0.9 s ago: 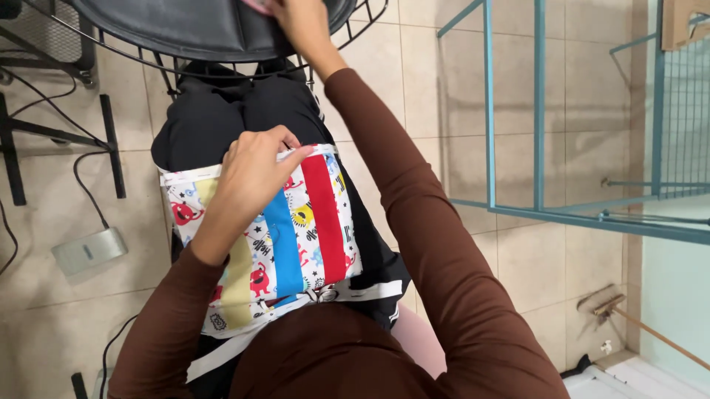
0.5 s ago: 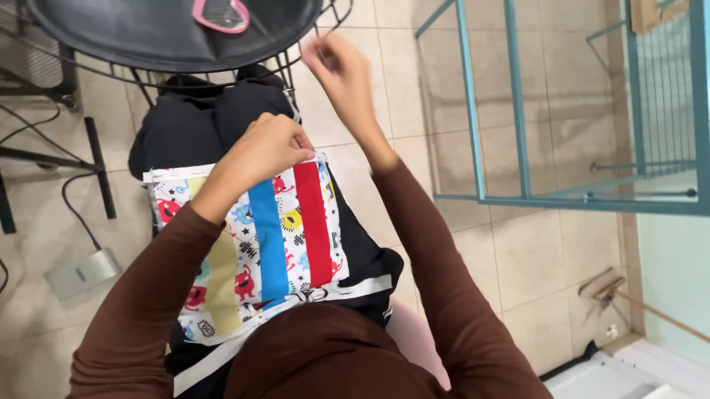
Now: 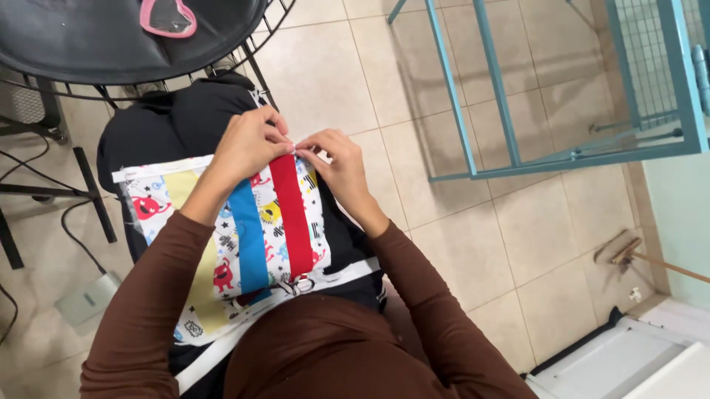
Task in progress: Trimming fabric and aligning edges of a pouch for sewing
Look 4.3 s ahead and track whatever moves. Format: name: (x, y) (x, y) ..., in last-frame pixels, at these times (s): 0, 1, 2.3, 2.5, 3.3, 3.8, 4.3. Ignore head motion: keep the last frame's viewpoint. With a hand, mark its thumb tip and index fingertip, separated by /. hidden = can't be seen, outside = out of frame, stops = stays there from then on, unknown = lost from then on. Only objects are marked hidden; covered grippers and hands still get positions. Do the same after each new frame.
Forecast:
metal scissors: (297, 286) (297, 286) (297, 286) (294, 282) (337, 264) (169, 219) (214, 90)
needle with dark thread: hidden hidden (190, 242) (180, 229) (66, 250) (66, 259) (29, 321)
left hand: (288, 151)/(284, 135) (311, 150)/(312, 132) (139, 215)/(128, 209) (166, 231)/(180, 213) (67, 243)/(60, 244) (62, 256)/(56, 256) (17, 316)/(23, 325)
right hand: (295, 153)/(296, 147) (328, 144)/(332, 143) (293, 183)/(281, 183) (297, 290)/(286, 285) (330, 319)/(312, 296) (132, 260)/(161, 264) (212, 116)/(187, 99)

